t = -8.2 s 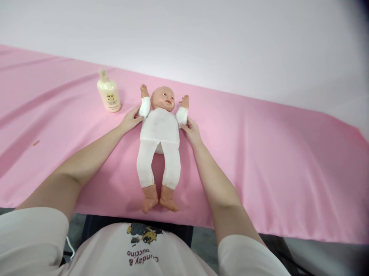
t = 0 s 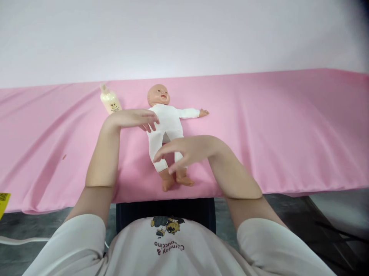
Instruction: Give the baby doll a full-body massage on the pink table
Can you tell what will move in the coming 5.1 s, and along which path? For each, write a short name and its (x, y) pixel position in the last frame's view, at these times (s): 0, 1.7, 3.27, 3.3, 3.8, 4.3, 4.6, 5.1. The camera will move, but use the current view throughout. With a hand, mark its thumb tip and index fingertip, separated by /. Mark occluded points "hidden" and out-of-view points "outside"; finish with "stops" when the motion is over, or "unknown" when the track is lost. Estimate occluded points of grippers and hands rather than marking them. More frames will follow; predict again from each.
right hand: (167, 171)/(154, 164) (175, 134)/(185, 123) (190, 131)/(177, 139) (188, 130)/(177, 139) (189, 129)/(179, 143) (211, 159)/(186, 161) (208, 150)/(192, 156) (178, 135)/(175, 145)

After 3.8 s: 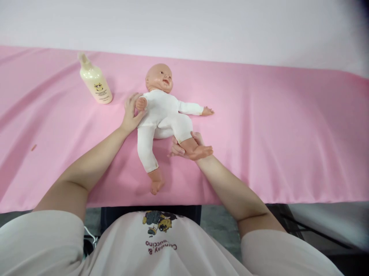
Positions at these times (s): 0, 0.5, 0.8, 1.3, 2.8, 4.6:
right hand: (190, 129)/(176, 144) (210, 169)/(181, 169) (210, 160)/(189, 165) (174, 134)/(170, 145) (190, 152)/(173, 150) unknown

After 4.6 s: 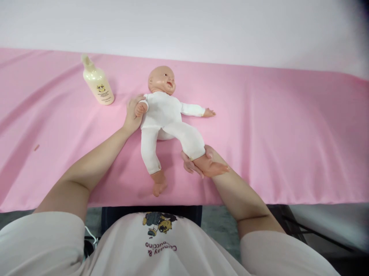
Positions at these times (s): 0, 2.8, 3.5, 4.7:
left hand: (146, 110)/(145, 99) (124, 97)/(134, 95) (147, 110)/(146, 97) (127, 98)/(129, 95)

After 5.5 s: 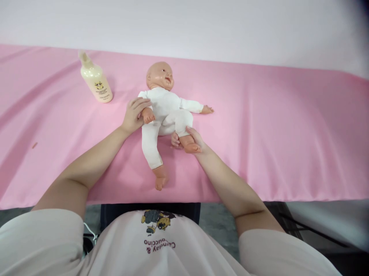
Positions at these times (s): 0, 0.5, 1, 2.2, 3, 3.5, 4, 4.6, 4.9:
left hand: (151, 114)/(152, 105) (138, 104)/(137, 94) (130, 102)/(131, 91) (130, 99)/(137, 96) (144, 110)/(150, 100) (146, 111)/(151, 100) (138, 102)/(144, 97) (141, 106)/(149, 102) (142, 108)/(151, 105)
right hand: (185, 124)/(178, 140) (194, 136)/(181, 150) (194, 148)/(180, 155) (191, 141)/(180, 155) (197, 125)/(186, 146) (192, 120)/(183, 144) (180, 145)/(177, 160) (197, 132)/(191, 154) (188, 124)/(184, 146)

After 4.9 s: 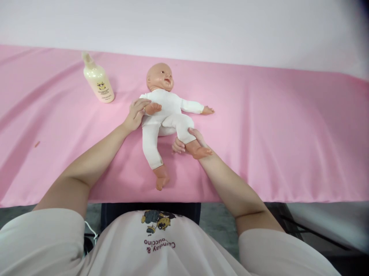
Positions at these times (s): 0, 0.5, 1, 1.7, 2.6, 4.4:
left hand: (144, 108)/(153, 106) (135, 99)/(143, 97) (124, 94)/(139, 96) (148, 113)/(154, 104) (138, 101)/(131, 94) (131, 99)/(128, 90)
right hand: (189, 124)/(185, 146) (193, 132)/(189, 153) (182, 148)/(181, 161) (191, 123)/(180, 147) (185, 149)/(169, 158) (185, 161)/(167, 160)

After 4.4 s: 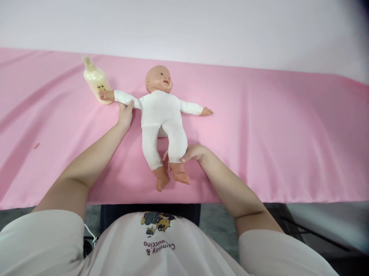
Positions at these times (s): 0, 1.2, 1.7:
left hand: (130, 100)/(128, 91) (143, 106)/(141, 96) (132, 98)/(128, 98)
right hand: (185, 161)/(166, 161) (183, 135)/(171, 144) (186, 143)/(167, 159)

